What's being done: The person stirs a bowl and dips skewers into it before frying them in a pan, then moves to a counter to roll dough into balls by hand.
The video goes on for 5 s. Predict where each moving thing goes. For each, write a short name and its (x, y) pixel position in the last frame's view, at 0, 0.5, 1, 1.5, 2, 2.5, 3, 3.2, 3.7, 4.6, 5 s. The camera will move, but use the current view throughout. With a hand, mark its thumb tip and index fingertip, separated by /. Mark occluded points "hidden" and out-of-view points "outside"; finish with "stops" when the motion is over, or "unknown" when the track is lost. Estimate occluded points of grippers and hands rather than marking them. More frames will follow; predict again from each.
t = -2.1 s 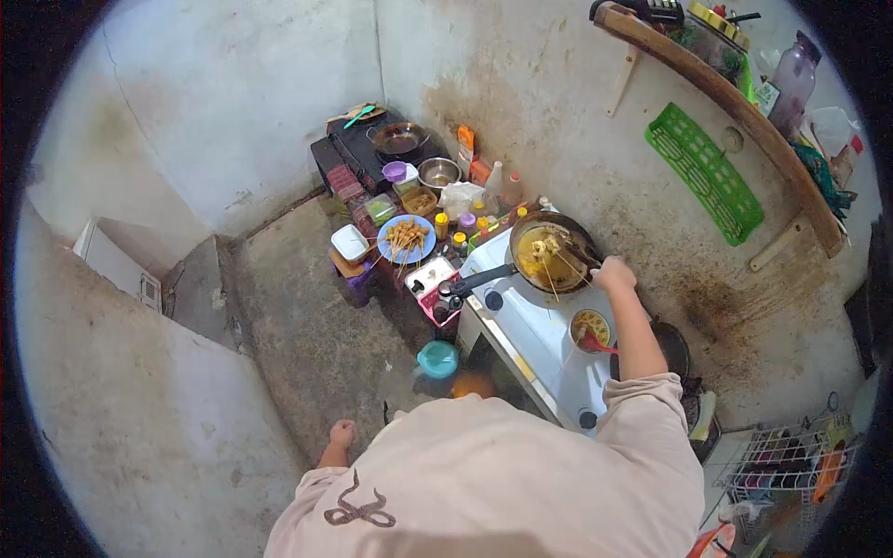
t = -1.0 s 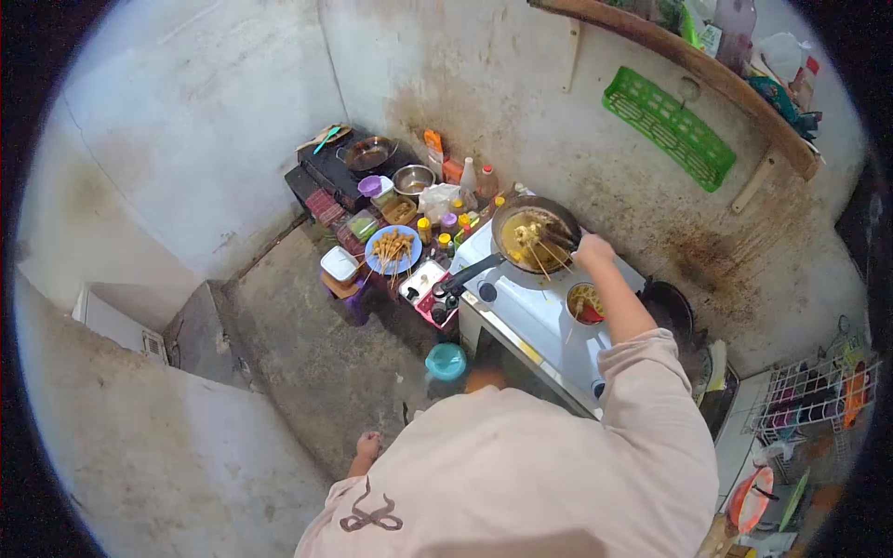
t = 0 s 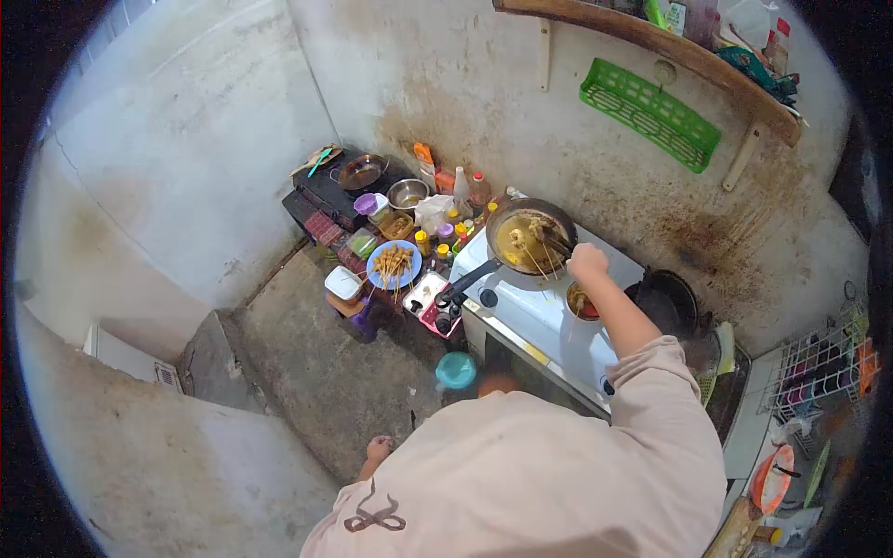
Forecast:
black tongs: (557, 243) (558, 241) (552, 246) (549, 249) (528, 252) (523, 250) (526, 249) (527, 250) (505, 244) (540, 247) (528, 250)
food skewer: (534, 261) (535, 263) (534, 263) (532, 260) (521, 263) (522, 265) (511, 260) stops
right hand: (570, 262)/(581, 258) (570, 259)/(585, 255) (564, 265)/(576, 258) (564, 268)/(575, 259) (539, 272)/(554, 265) (540, 270)/(553, 264) (542, 266)/(562, 267) (538, 272)/(555, 263) (525, 241)/(526, 241) (556, 264)/(569, 258) (554, 263)/(558, 261)

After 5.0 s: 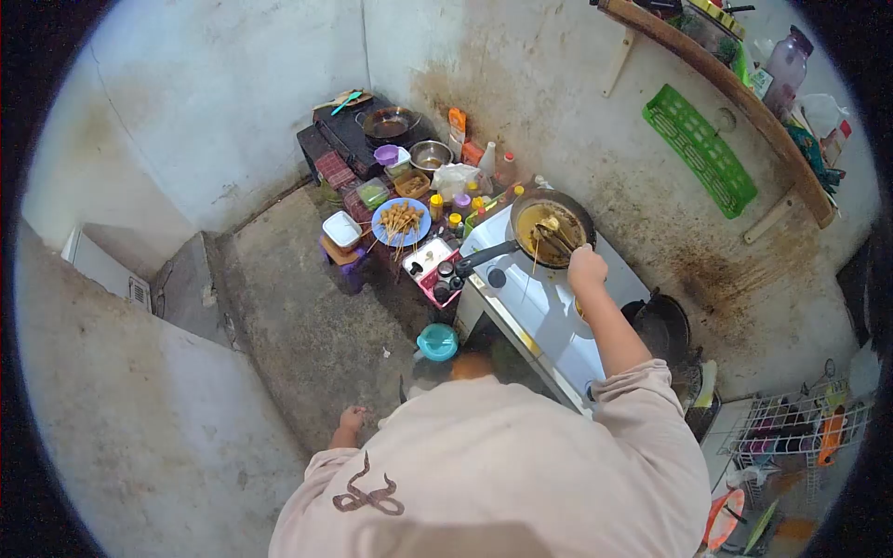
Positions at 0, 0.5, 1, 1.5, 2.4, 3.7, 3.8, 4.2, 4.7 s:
black tongs: (557, 241) (552, 240) (535, 235) (550, 224) (569, 249) (683, 461) (681, 459) (718, 488) hidden
food skewer: (536, 252) (537, 244) (536, 241) (535, 238) (556, 240) hidden hidden hidden hidden
left hand: (362, 412)/(364, 410) (359, 410)/(364, 407) (360, 409)/(364, 407) (364, 405)/(366, 403) (361, 387)/(365, 386) (522, 438)/(517, 440) (543, 450)/(538, 453) (653, 480)/(644, 484) (725, 496)/(731, 488)
right hand: (579, 261)/(583, 261) (554, 261)/(573, 263) (539, 252)/(555, 253) (563, 241)/(578, 238) (588, 277)/(592, 276) (664, 482)/(667, 483) (665, 478)/(668, 482) (702, 499)/(707, 499) (723, 511)/(721, 507)

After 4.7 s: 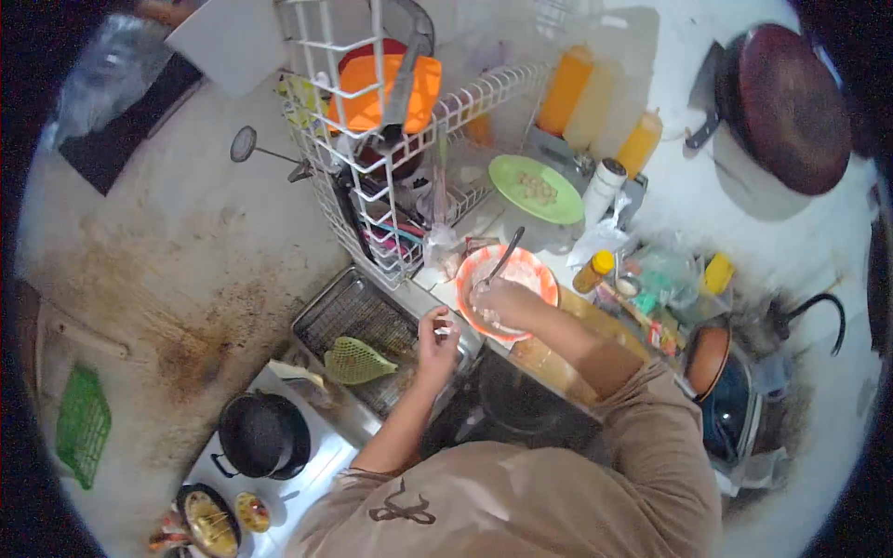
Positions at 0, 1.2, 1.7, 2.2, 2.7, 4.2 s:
small white dough piece: hidden hidden hidden (515, 291) (533, 291) hidden
left hand: (457, 330)/(446, 313) (524, 299)/(523, 274) (506, 302)/(505, 284) (502, 251)/(516, 257) (497, 252)/(535, 245) (605, 344)/(631, 341)
right hand: (489, 308)/(483, 306) (521, 286)/(518, 277) (543, 284)/(541, 277) (527, 289)/(526, 275) (532, 302)/(537, 283) (622, 379)/(644, 346)

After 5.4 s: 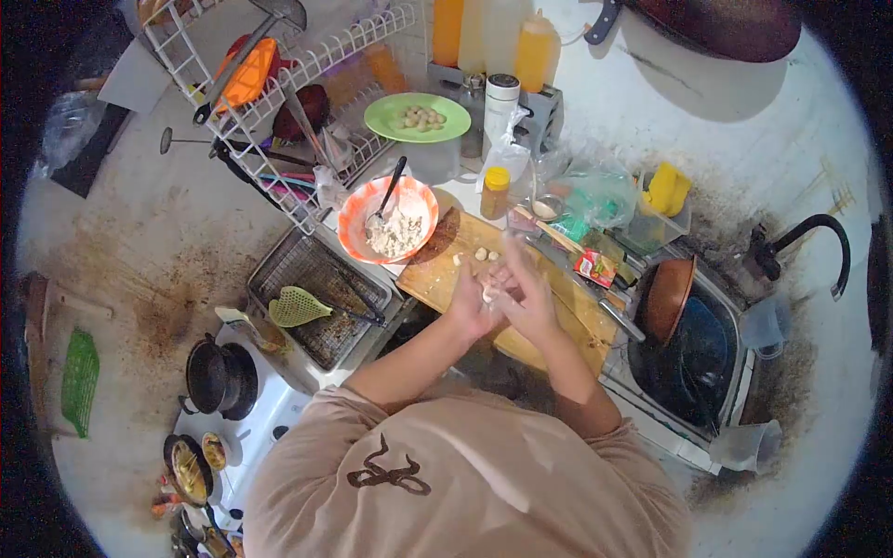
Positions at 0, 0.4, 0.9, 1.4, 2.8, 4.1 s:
small white dough piece: (488, 294) (503, 296) (503, 298) (517, 260) hidden hidden
left hand: (467, 250)/(516, 251) (459, 237)/(485, 233) (413, 267)/(430, 250) (371, 270)/(390, 258) (324, 263)/(321, 253) (369, 209)/(387, 190)
right hand: (492, 291)/(504, 244) (501, 302)/(502, 283) (500, 309)/(498, 289) (515, 262)/(514, 249) (380, 220)/(377, 216) (410, 239)/(409, 234)

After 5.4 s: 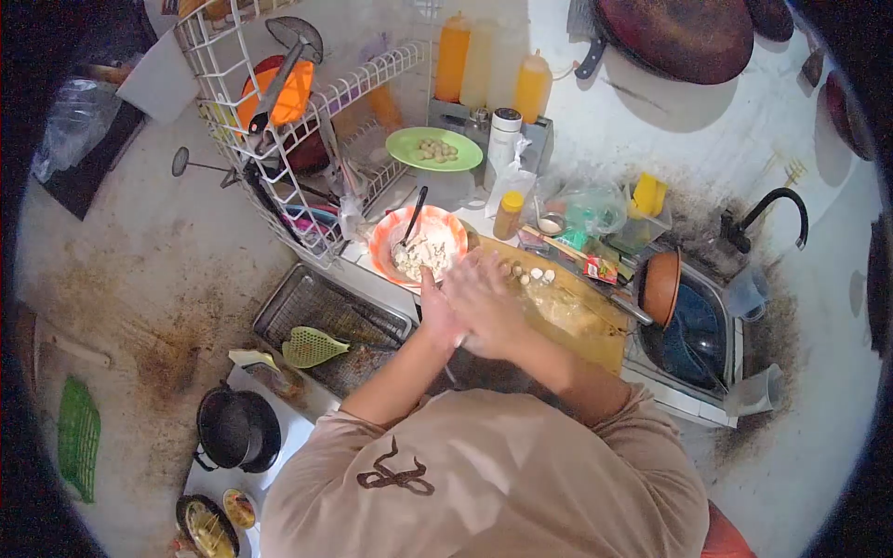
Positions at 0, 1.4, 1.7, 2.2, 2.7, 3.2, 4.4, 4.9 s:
small white dough piece: (459, 338) hidden hidden (515, 304) (510, 295) hidden (496, 313) (490, 336)
left hand: (428, 264)/(482, 248) (417, 288)/(440, 269) (416, 284)/(443, 266) (431, 282)/(452, 269) (459, 274)/(478, 271) (484, 274)/(522, 265) (464, 273)/(521, 266) (474, 276)/(529, 272)
right hand: (455, 335)/(448, 274) (516, 299)/(516, 265) (505, 323)/(499, 287) (527, 306)/(525, 274) (516, 304)/(511, 288) (473, 320)/(468, 267) (508, 309)/(505, 261) (486, 320)/(488, 271)

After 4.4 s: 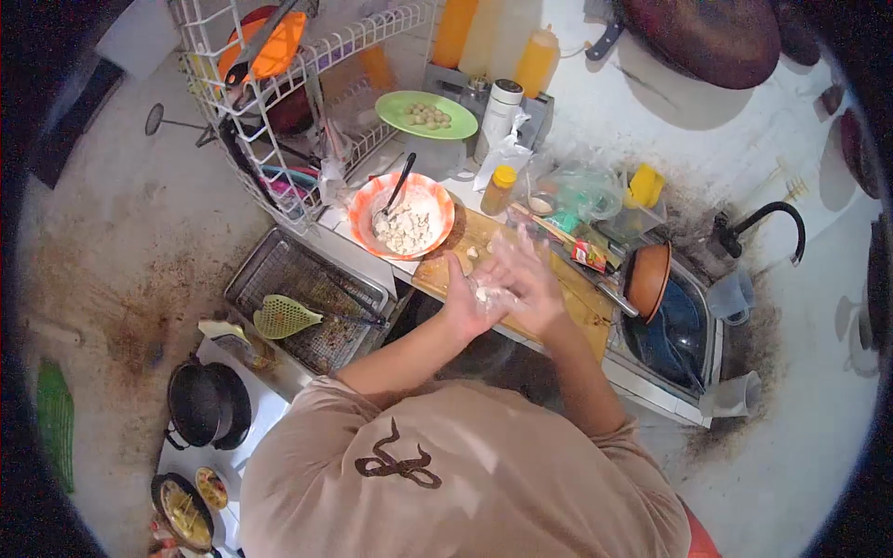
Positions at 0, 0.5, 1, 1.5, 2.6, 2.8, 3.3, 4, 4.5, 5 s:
small white dough piece: (483, 294) (476, 319) (468, 348) (533, 293) hidden hidden hidden hidden hidden hidden
left hand: (451, 249)/(512, 246) (461, 253)/(519, 253) (432, 262)/(492, 238) (483, 261)/(505, 209) (424, 336)/(392, 299) (404, 343)/(379, 311) (378, 320)/(367, 286) (366, 296)/(362, 261) (365, 286)/(361, 251) (365, 284)/(363, 250)
right hand: (497, 292)/(498, 240) (472, 302)/(478, 250) (448, 341)/(454, 265) (532, 295)/(550, 224) (503, 298)/(498, 259) (487, 304)/(473, 268) (500, 302)/(481, 268) (484, 277)/(478, 244) (495, 295)/(482, 261) (494, 299)/(492, 260)

